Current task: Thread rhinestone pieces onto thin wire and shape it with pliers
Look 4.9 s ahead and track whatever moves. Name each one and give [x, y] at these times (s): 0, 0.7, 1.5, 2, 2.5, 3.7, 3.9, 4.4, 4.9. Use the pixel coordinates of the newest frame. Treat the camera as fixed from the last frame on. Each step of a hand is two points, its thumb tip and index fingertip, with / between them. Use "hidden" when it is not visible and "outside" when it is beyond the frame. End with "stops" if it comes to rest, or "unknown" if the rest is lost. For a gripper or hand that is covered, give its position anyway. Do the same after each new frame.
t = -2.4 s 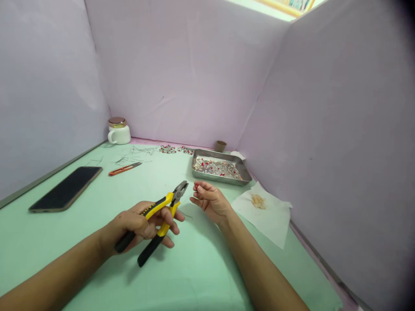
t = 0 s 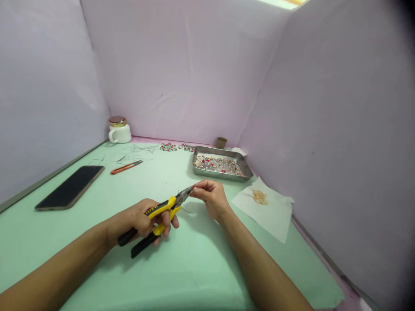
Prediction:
yellow and black pliers: [163, 213] [162, 208] [163, 200] [165, 198] [156, 198] [167, 202] [168, 202] [167, 205] [167, 206]
left hand: [146, 234]/[163, 226] [142, 235]/[169, 221] [149, 226]/[175, 204] [153, 217]/[176, 198] [155, 216]/[167, 207] unknown
right hand: [193, 190]/[196, 188] [197, 183]/[195, 181] [198, 185]/[197, 181] [198, 185]/[198, 182] [199, 184]/[200, 180] [195, 184]/[196, 181] [195, 185]/[195, 181] [193, 186]/[194, 183] [193, 189]/[193, 186]

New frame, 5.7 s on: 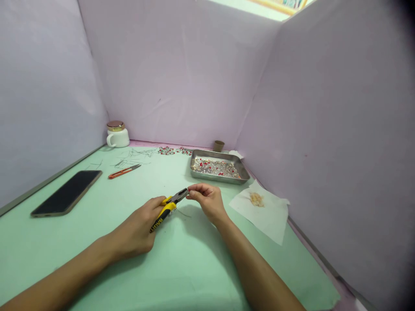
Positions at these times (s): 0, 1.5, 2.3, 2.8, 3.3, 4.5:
yellow and black pliers: [163, 210] [158, 219] [159, 217] [158, 218] [157, 219] [159, 213]
left hand: [157, 228]/[176, 214] [143, 241]/[165, 233] [147, 242]/[167, 233] [143, 242]/[167, 232] [141, 243]/[165, 234] [140, 244]/[170, 225]

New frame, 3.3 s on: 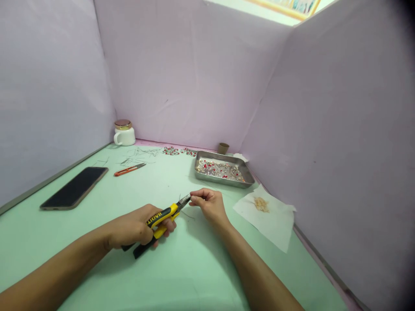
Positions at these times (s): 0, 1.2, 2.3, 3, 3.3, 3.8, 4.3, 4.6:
yellow and black pliers: [163, 219] [165, 213] [167, 215] [152, 189] [145, 182] [140, 186] stops
red rhinestone piece: [191, 195] [195, 190] [194, 190] [197, 186] [195, 187] [196, 187] [200, 186] [202, 184]
thin wire with rhinestones: [186, 215] [186, 215] [186, 215] [186, 215] [186, 215] [186, 215] [180, 210] [178, 199]
left hand: [146, 242]/[170, 234] [145, 243]/[175, 225] [151, 239]/[169, 233] [150, 199]/[155, 188] [151, 191]/[149, 184] [160, 193]/[161, 194] [176, 208]/[177, 210] [179, 200]/[176, 199]
right hand: [191, 197]/[191, 195] [195, 192]/[195, 189] [193, 193]/[194, 190] [198, 189]/[197, 186] [195, 190]/[195, 185] [198, 188]/[197, 186] [201, 187]/[201, 185] [202, 186]/[202, 182]

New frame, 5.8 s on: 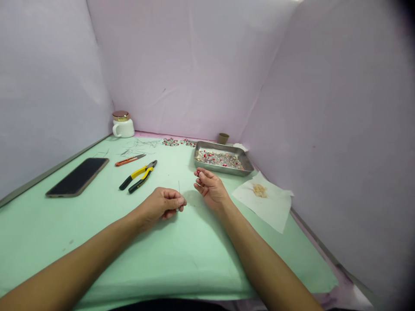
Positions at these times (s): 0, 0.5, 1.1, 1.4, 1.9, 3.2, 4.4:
red rhinestone piece: [198, 171] [198, 171] [198, 171] [198, 171] [198, 172] [199, 171] [189, 175]

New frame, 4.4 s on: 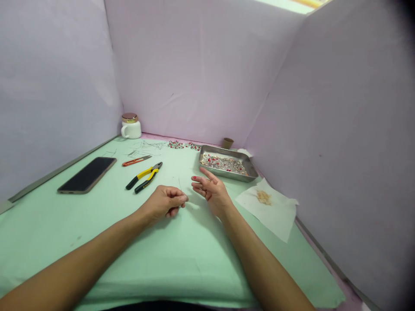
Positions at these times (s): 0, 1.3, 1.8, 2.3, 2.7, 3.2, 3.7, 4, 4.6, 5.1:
red rhinestone piece: [195, 178] [181, 186] [185, 185] [183, 185] [181, 187] hidden hidden hidden hidden hidden
thin wire with rhinestones: [185, 197] [179, 186] [183, 188] [180, 191] [178, 192] [182, 190] [187, 192] [187, 187] [186, 190] [184, 186]
left hand: [188, 198]/[184, 206] [181, 183]/[179, 187] [183, 189]/[184, 192] [170, 178]/[172, 177] [174, 191]/[179, 193] [174, 189]/[181, 184] [172, 185]/[179, 180] [180, 189]/[181, 184] [184, 192]/[187, 190] [180, 186]/[181, 189]
right hand: [202, 178]/[201, 170] [181, 192]/[180, 188] [184, 190]/[186, 186] [181, 191]/[183, 185] [180, 193]/[180, 186] [184, 190]/[185, 184] [189, 185]/[185, 184] [190, 182]/[187, 183] [188, 185]/[185, 188] [187, 186]/[184, 188]

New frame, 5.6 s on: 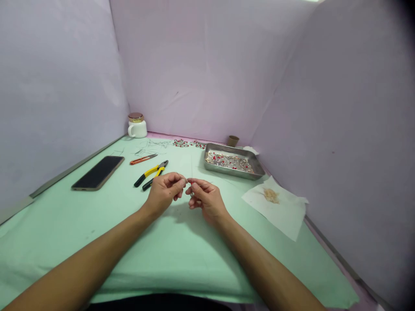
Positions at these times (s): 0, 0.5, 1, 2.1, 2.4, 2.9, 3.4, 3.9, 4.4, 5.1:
thin wire with rhinestones: [189, 182] [183, 194] [186, 195] [187, 194] [188, 202] [194, 191] [191, 186] [191, 184] [188, 195] [192, 184]
left hand: [185, 181]/[186, 187] [180, 187]/[183, 193] [189, 182]/[192, 181] [189, 191]/[184, 196] [192, 199]/[190, 200] [194, 192]/[200, 190] [187, 181]/[189, 188] [186, 183]/[188, 176] [192, 192]/[189, 198] [190, 184]/[191, 181]
right hand: [192, 185]/[188, 181] [184, 198]/[183, 200] [186, 198]/[187, 202] [184, 203]/[185, 206] [182, 212]/[182, 213] [190, 195]/[191, 197] [191, 189]/[192, 188] [192, 188]/[190, 189] [186, 202]/[184, 209] [192, 187]/[189, 187]

